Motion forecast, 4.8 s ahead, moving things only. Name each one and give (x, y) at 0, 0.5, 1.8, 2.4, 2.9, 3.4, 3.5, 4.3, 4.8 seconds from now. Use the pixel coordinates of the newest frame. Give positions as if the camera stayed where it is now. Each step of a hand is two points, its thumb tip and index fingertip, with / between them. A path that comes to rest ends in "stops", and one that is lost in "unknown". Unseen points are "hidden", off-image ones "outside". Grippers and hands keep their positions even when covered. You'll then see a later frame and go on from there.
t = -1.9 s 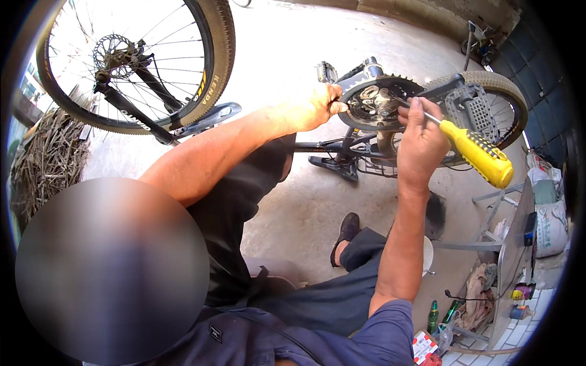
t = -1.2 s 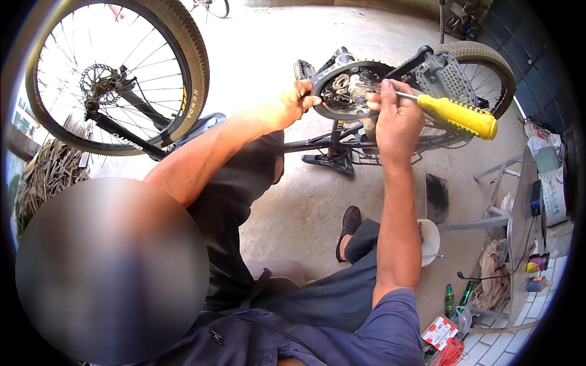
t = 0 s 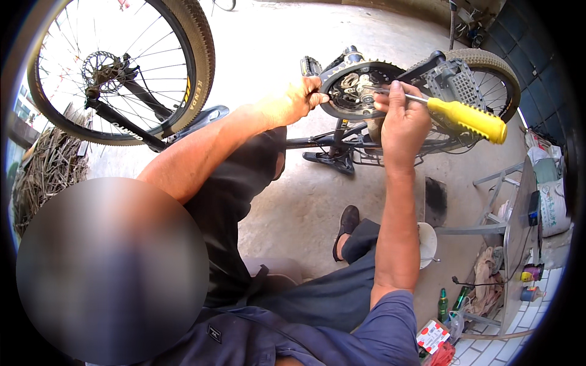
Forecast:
yellow-handled screwdriver: (442, 108) (440, 99) (435, 99) (444, 99) (439, 97) (419, 87) (431, 86) (444, 98) (430, 100)
right hand: (394, 84)/(390, 85) (391, 80)/(391, 79) (387, 80)/(384, 83) (398, 78)/(391, 81) (393, 79)/(391, 83) (381, 75)/(388, 76) (388, 73)/(388, 79) (397, 80)/(390, 83) (382, 83)/(377, 87)

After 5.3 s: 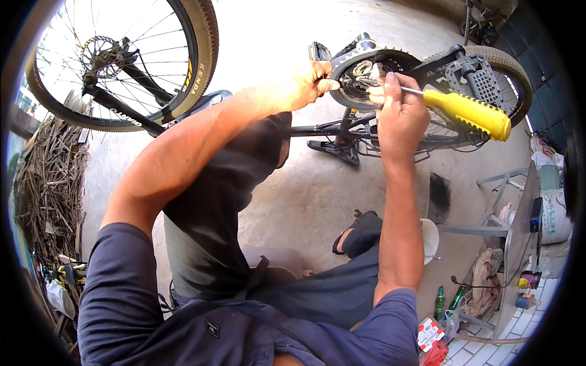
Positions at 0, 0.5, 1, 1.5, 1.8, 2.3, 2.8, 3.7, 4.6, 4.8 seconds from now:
yellow-handled screwdriver: (438, 99) (439, 100) (431, 97) (429, 79) (427, 76) (433, 66) (427, 70) (425, 62) (426, 68) (431, 74)
right hand: (389, 76)/(385, 78) (390, 77)/(384, 78) (382, 76)/(373, 78) (374, 67)/(369, 72) (365, 67)/(363, 69) (368, 62)/(367, 67) (366, 66)/(363, 68) (362, 65)/(360, 69) (365, 65)/(360, 69) (366, 66)/(365, 68)

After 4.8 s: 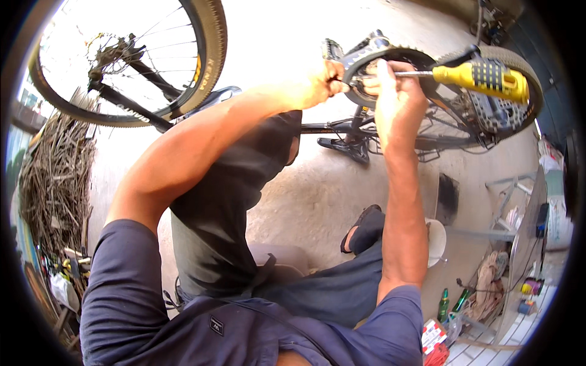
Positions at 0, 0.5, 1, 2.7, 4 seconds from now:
yellow-handled screwdriver: (445, 75) (480, 224) (430, 254) (393, 179) (411, 167)
left hand: (346, 87)/(341, 87) (350, 70)/(341, 68) (345, 65)/(336, 63) (343, 76)/(330, 78) (344, 76)/(331, 79)
right hand: (380, 65)/(378, 67) (452, 190)/(449, 186) (414, 236)/(411, 237) (384, 125)/(386, 119) (383, 116)/(379, 111)

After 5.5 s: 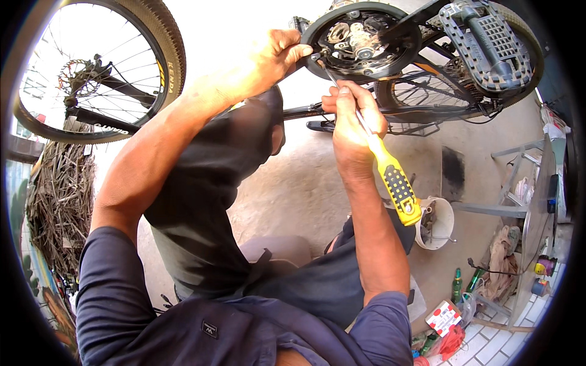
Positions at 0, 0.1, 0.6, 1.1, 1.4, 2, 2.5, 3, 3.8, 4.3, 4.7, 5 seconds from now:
yellow-handled screwdriver: (377, 148) (382, 146) (415, 150) (433, 133) (444, 128) (413, 141) (418, 150) (414, 135) (390, 127) (390, 124) (387, 155) (374, 158)
left hand: (307, 51)/(294, 58) (307, 52)/(293, 59) (308, 51)/(293, 61) (308, 51)/(292, 61) (305, 50)/(290, 61) (301, 52)/(285, 63) (298, 53)/(282, 61) (301, 52)/(285, 61) (301, 51)/(285, 61) (302, 51)/(285, 61) (303, 51)/(289, 58) (306, 48)/(292, 54)
right hand: (342, 90)/(339, 84) (350, 93)/(347, 87) (390, 88)/(391, 83) (389, 82)/(387, 83) (396, 84)/(395, 82) (389, 87)/(390, 84) (406, 74)/(414, 69) (404, 68)/(411, 62) (399, 59)/(405, 59) (395, 61)/(401, 60) (376, 80)/(383, 71) (354, 82)/(364, 71)

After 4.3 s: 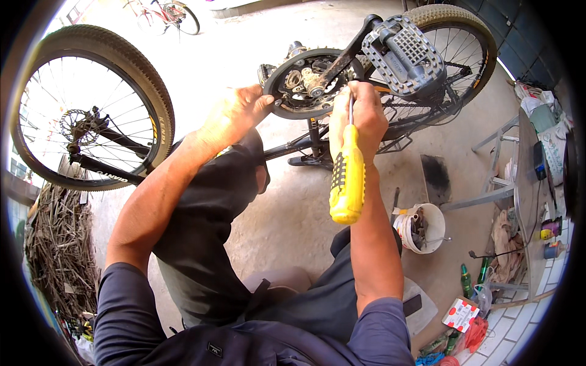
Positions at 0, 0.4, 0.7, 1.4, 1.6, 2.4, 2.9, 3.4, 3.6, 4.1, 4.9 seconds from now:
yellow-handled screwdriver: (350, 146) (352, 174) (341, 178) (347, 165) (353, 165) (345, 161) (344, 160) (347, 162) (344, 160) (346, 161) (351, 160)
right hand: (345, 92)/(350, 90) (331, 112)/(336, 103) (314, 118)/(320, 107) (318, 107)/(322, 98) (318, 106)/(324, 98) (314, 105)/(320, 96) (316, 105)/(321, 97) (320, 107)/(326, 99) (318, 108)/(323, 98) (315, 106)/(320, 97) (319, 104)/(325, 95)

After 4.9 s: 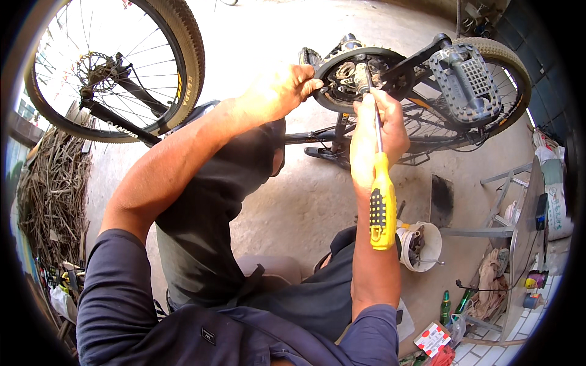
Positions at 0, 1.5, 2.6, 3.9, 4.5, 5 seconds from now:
right hand: (363, 102)/(371, 94) (350, 102)/(356, 94) (346, 105)/(350, 97) (356, 101)/(360, 94) stops

